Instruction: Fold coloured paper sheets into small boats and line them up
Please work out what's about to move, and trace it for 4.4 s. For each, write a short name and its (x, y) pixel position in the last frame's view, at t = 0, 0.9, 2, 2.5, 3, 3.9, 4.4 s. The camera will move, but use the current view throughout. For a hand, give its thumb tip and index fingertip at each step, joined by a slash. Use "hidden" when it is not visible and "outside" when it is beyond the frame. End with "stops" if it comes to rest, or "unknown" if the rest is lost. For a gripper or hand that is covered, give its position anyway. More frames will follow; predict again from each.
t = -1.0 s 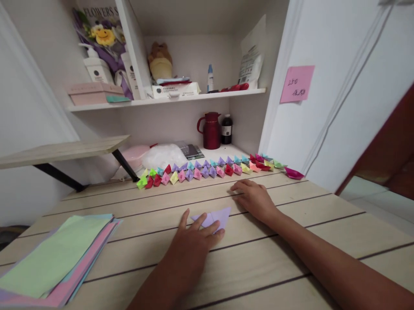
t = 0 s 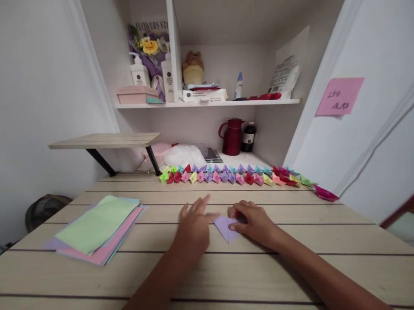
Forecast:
folded lavender paper: (226, 228) (228, 236) (234, 216) (236, 215) (229, 237) (238, 212) (237, 213)
left hand: (204, 230)/(219, 219) (218, 234)/(216, 226) (224, 220)/(224, 219) (227, 215)/(225, 222) (228, 216)/(223, 224) (213, 203)/(218, 208) (226, 213)/(223, 218)
right hand: (232, 227)/(232, 220) (231, 233)/(235, 228) (234, 218)/(236, 197) (234, 213)/(230, 219) (227, 237)/(233, 243) (236, 211)/(229, 213) (234, 213)/(231, 218)

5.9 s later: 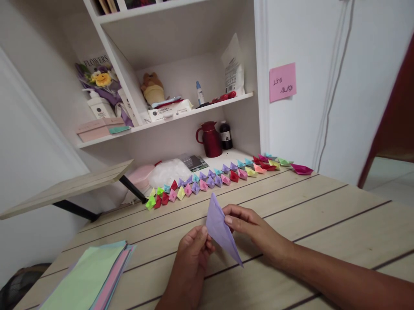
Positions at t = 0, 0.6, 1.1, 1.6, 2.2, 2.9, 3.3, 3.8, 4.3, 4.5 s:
folded lavender paper: (221, 229) (228, 237) (228, 235) (232, 248) (229, 258) (232, 264) (231, 265) (223, 273) (225, 280) (227, 280)
left hand: (209, 227)/(211, 236) (214, 230)/(216, 240) (213, 229)/(216, 239) (217, 236)/(218, 240) (210, 261)/(220, 250) (215, 255)/(220, 245) (215, 255)/(217, 242) (209, 261)/(216, 248) (207, 279)/(212, 264) (216, 289)/(216, 276)
right hand: (225, 220)/(222, 226) (227, 215)/(230, 225) (227, 224)/(222, 214) (232, 243)/(223, 228) (234, 250)/(226, 247) (231, 252)/(229, 250) (234, 255)/(227, 254) (234, 263)/(222, 257) (241, 263)/(220, 262) (229, 259)/(219, 255)

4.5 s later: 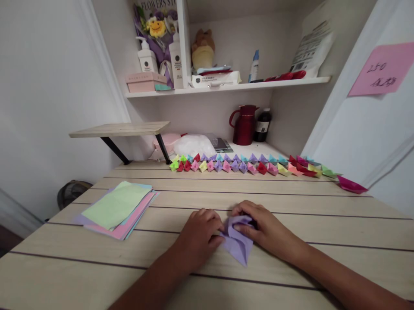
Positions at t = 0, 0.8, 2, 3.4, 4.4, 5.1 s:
left hand: (224, 243)/(227, 235) (230, 243)/(234, 237) (229, 244)/(231, 241) (224, 244)/(239, 238) (238, 271)/(237, 229) (230, 247)/(233, 227)
right hand: (244, 227)/(235, 221) (247, 230)/(246, 225) (245, 227)/(233, 227) (264, 248)/(254, 247) (251, 224)/(246, 229) (249, 248)/(235, 226)

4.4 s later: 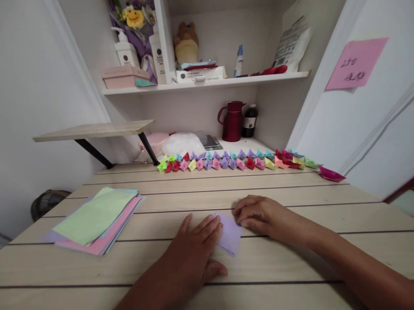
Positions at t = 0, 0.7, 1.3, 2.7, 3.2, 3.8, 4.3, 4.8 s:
folded lavender paper: (228, 234) (225, 235) (222, 234) (225, 231) (228, 230) (229, 232) (232, 246) (231, 247)
left hand: (229, 275)/(227, 230) (221, 250)/(223, 228) (228, 246)/(222, 229) (215, 230)/(212, 227) (215, 229)/(226, 219) (212, 241)/(226, 231) (222, 228)/(214, 217) (216, 236)/(212, 227)
right hand: (241, 224)/(236, 229) (239, 249)/(225, 227) (230, 229)/(224, 227) (226, 217)/(232, 219) (236, 212)/(232, 209) (231, 221)/(230, 212) (231, 228)/(224, 220) (227, 227)/(220, 217)

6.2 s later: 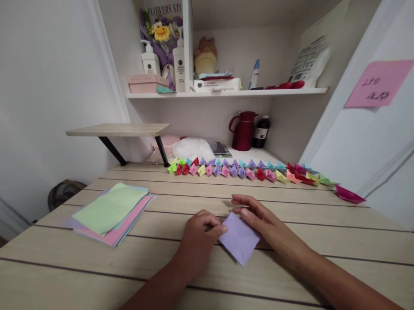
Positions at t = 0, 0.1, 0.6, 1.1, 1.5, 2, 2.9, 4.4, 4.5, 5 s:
folded lavender paper: (239, 239) (239, 232) (235, 221) (236, 222) (234, 218) (233, 230) (229, 224) (232, 225) (231, 224) (222, 216)
left hand: (225, 229)/(224, 236) (223, 223)/(222, 230) (220, 216)/(216, 227) (229, 227)/(222, 227) (218, 228)/(224, 208) (222, 238)/(227, 241) (219, 226)/(217, 227) (226, 235)/(233, 224) (224, 232)/(230, 227) (220, 221)/(223, 227)
right hand: (241, 211)/(233, 200) (247, 205)/(235, 198) (234, 230)/(233, 227) (235, 222)/(236, 228) (243, 219)/(238, 220) (244, 239)/(239, 239) (239, 225)/(241, 226) (244, 233)/(236, 224) (241, 232)/(234, 223) (233, 221)/(230, 225)

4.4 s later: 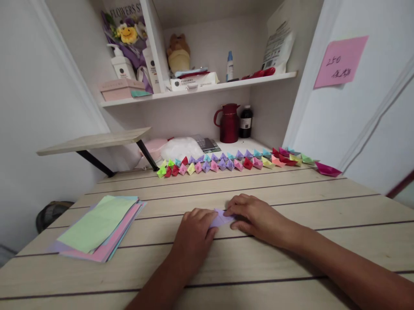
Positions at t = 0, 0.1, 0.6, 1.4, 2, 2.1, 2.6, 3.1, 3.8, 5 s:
folded lavender paper: (221, 219) (220, 218) (211, 212) (225, 192) (231, 198) (229, 198) (228, 196) (230, 199) (236, 205) (241, 208)
left hand: (216, 230)/(223, 218) (215, 227)/(220, 221) (209, 218)/(214, 222) (230, 189)/(224, 190) (223, 192)/(227, 204) (223, 191)/(226, 205) (221, 188)/(225, 203) (223, 190)/(228, 206) (230, 196)/(229, 210) (233, 202)/(233, 206)
right hand: (233, 225)/(225, 218) (230, 225)/(223, 217) (221, 215)/(220, 219) (235, 194)/(233, 201) (238, 185)/(236, 201) (237, 187)/(234, 200) (236, 194)/(228, 196) (237, 190)/(229, 196) (232, 203)/(227, 191) (236, 208)/(230, 193)

